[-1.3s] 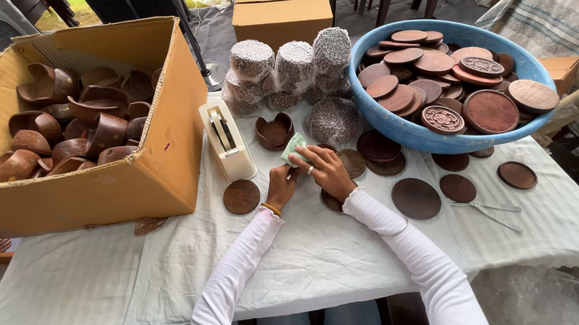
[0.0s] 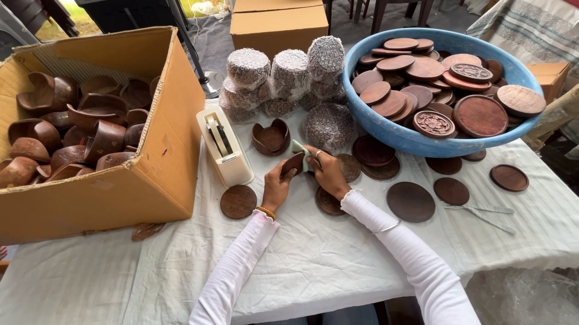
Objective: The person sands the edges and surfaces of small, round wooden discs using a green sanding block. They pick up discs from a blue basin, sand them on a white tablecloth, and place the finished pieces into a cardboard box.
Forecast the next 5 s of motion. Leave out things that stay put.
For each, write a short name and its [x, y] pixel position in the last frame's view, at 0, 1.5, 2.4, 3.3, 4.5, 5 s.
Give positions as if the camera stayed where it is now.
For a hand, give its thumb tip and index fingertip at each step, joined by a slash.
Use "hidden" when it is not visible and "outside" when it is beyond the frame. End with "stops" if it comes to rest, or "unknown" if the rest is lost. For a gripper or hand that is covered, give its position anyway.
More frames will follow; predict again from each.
green sanding block: [301, 153] [292, 152] [289, 153] [298, 161] [294, 175] [298, 166]
left hand: [295, 170]/[294, 159] [297, 170]/[296, 161] [300, 173]/[300, 167] [287, 164]/[296, 157] stops
right hand: [307, 158]/[303, 145] [305, 164]/[294, 147] [307, 169]/[289, 152] [298, 170]/[296, 162] [299, 181]/[293, 175] [300, 174]/[297, 166]

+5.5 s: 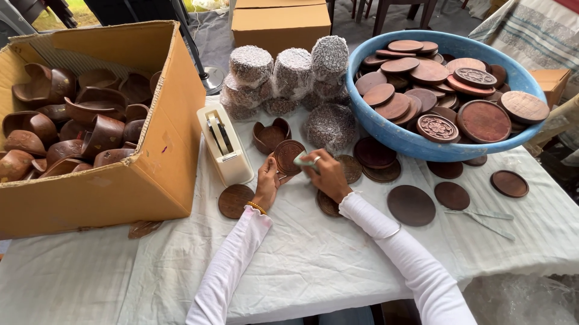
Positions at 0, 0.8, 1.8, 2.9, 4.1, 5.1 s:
green sanding block: [305, 161] [304, 155] [306, 147] [308, 149] [290, 171] [297, 164]
reddish-brown wooden disc: [289, 157] [299, 168] [292, 160] [297, 162] [293, 158] [301, 165]
left hand: [271, 157]/[283, 150] [289, 164]/[297, 154] [275, 158]/[286, 149] [285, 160]/[294, 149] [275, 157]/[285, 149] [299, 181]/[300, 154]
right hand: [303, 167]/[302, 159] [306, 164]/[302, 153] [306, 162]/[296, 149] [312, 156]/[309, 143] [298, 180]/[286, 172] [307, 170]/[295, 160]

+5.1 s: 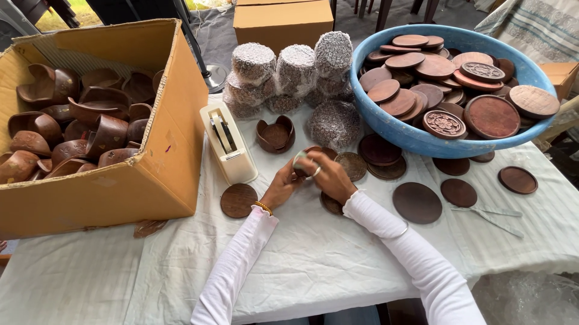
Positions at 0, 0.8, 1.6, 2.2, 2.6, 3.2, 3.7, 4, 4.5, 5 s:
green sanding block: [301, 162] [305, 157] [308, 148] [300, 159] [303, 154] [313, 157] [307, 153] [307, 152] [311, 152] [313, 155]
left hand: [303, 180]/[305, 153] [306, 182]/[307, 156] [303, 178]/[302, 152] [301, 178]/[303, 167] [301, 176]/[304, 164] [304, 175]/[305, 153] [303, 173]/[306, 158] [302, 175]/[304, 160] [303, 172]/[305, 161] [303, 173]/[301, 155]
right hand: [312, 168]/[300, 159] [311, 166]/[296, 158] [311, 162]/[303, 145] [310, 172]/[287, 166] [313, 165]/[290, 160] [317, 165]/[309, 146] [309, 160]/[306, 140] [310, 163]/[295, 150] [316, 163]/[301, 146] [313, 156]/[309, 141]

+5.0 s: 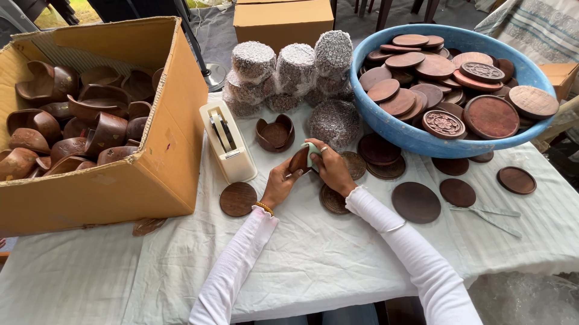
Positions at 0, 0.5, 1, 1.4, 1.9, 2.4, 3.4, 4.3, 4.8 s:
green sanding block: [311, 153] [303, 153] [300, 155] [306, 154] [305, 151] [306, 153] [298, 152] [304, 152] [304, 152]
left hand: [301, 171]/[300, 154] [299, 172]/[302, 166] [298, 173]/[298, 167] [301, 172]/[299, 155] [301, 172]/[300, 157] [303, 172]/[300, 155] [299, 173]/[298, 166] [305, 174]/[302, 157] [304, 175]/[302, 159]
right hand: [312, 155]/[307, 139] [306, 163]/[292, 147] [308, 163]/[285, 157] [308, 160]/[304, 137] [306, 162]/[302, 139] [307, 161]/[304, 137] [307, 164]/[285, 155] [307, 161]/[302, 139] [306, 163]/[298, 144]

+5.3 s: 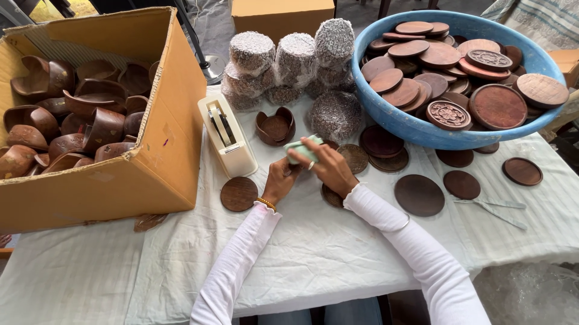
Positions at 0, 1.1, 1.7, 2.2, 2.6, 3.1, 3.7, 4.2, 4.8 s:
green sanding block: [302, 149] [307, 141] [302, 151] [296, 161] [299, 155] [296, 158] [300, 165] stops
reddish-brown wooden disc: [297, 162] [293, 152] [295, 156] [299, 153] [299, 160] [292, 146] [284, 138] [278, 130] [277, 127]
left hand: [302, 167]/[301, 160] [289, 154]/[294, 146] [282, 152]/[297, 153] [282, 152]/[296, 152] [285, 154]/[299, 158] [273, 151]/[284, 158] [274, 142]/[275, 133] [276, 138]/[277, 126] [278, 140]/[280, 126]
right hand: [311, 156]/[291, 151] [313, 154]/[308, 132] [309, 164]/[295, 153] [311, 173]/[288, 162] [311, 168]/[286, 154] [306, 168]/[283, 163] [304, 184]/[290, 175] [305, 188]/[294, 179] [304, 185]/[295, 177]

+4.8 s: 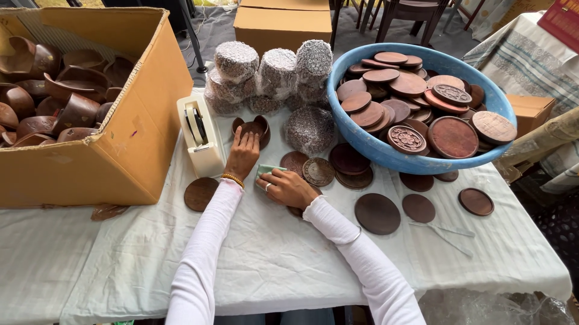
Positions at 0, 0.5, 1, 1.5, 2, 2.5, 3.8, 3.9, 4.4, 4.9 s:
green sanding block: [268, 172] [265, 175] [263, 177] [278, 150] [276, 152] [266, 152] [265, 164] [259, 163] [274, 157] [263, 155]
brown wooden disc: [202, 194] [202, 194] [209, 198] [267, 157] [267, 156] [260, 164] [256, 169] stops
left hand: [252, 145]/[256, 132] [247, 156]/[243, 143] [218, 214]/[201, 180] [254, 152]/[259, 145] [258, 157]/[260, 148] [268, 172]/[267, 150] [267, 169]/[267, 157] [267, 171]/[267, 172] [271, 168]/[271, 160] [268, 172]/[271, 165]
right hand: [267, 190]/[259, 181] [267, 188]/[259, 179] [266, 187]/[259, 179] [284, 160]/[282, 151] [275, 164]/[274, 156] [272, 167]/[255, 146] [278, 172]/[257, 160] [267, 174]/[243, 168] [280, 166]/[270, 145] [276, 167]/[262, 149]

